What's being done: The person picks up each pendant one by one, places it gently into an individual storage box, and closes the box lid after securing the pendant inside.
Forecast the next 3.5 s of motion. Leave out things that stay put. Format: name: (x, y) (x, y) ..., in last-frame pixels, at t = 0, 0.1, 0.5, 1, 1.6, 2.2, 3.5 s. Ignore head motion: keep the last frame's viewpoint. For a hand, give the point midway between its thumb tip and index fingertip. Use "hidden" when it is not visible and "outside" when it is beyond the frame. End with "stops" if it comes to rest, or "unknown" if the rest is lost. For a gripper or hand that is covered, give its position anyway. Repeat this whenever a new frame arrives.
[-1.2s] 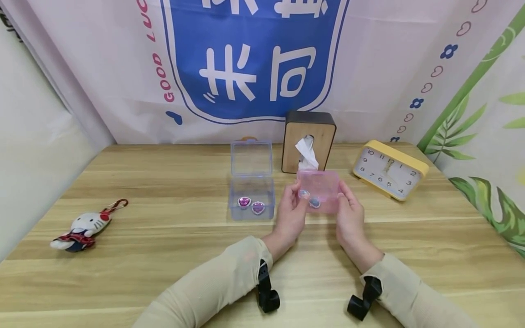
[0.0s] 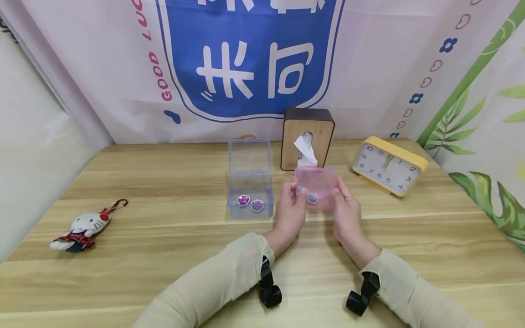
left hand: (296, 187) (296, 187) (280, 173) (221, 178) (224, 190) (226, 190) (221, 182)
right hand: (329, 182) (329, 182) (333, 165) (278, 162) (260, 161) (254, 139) (259, 181)

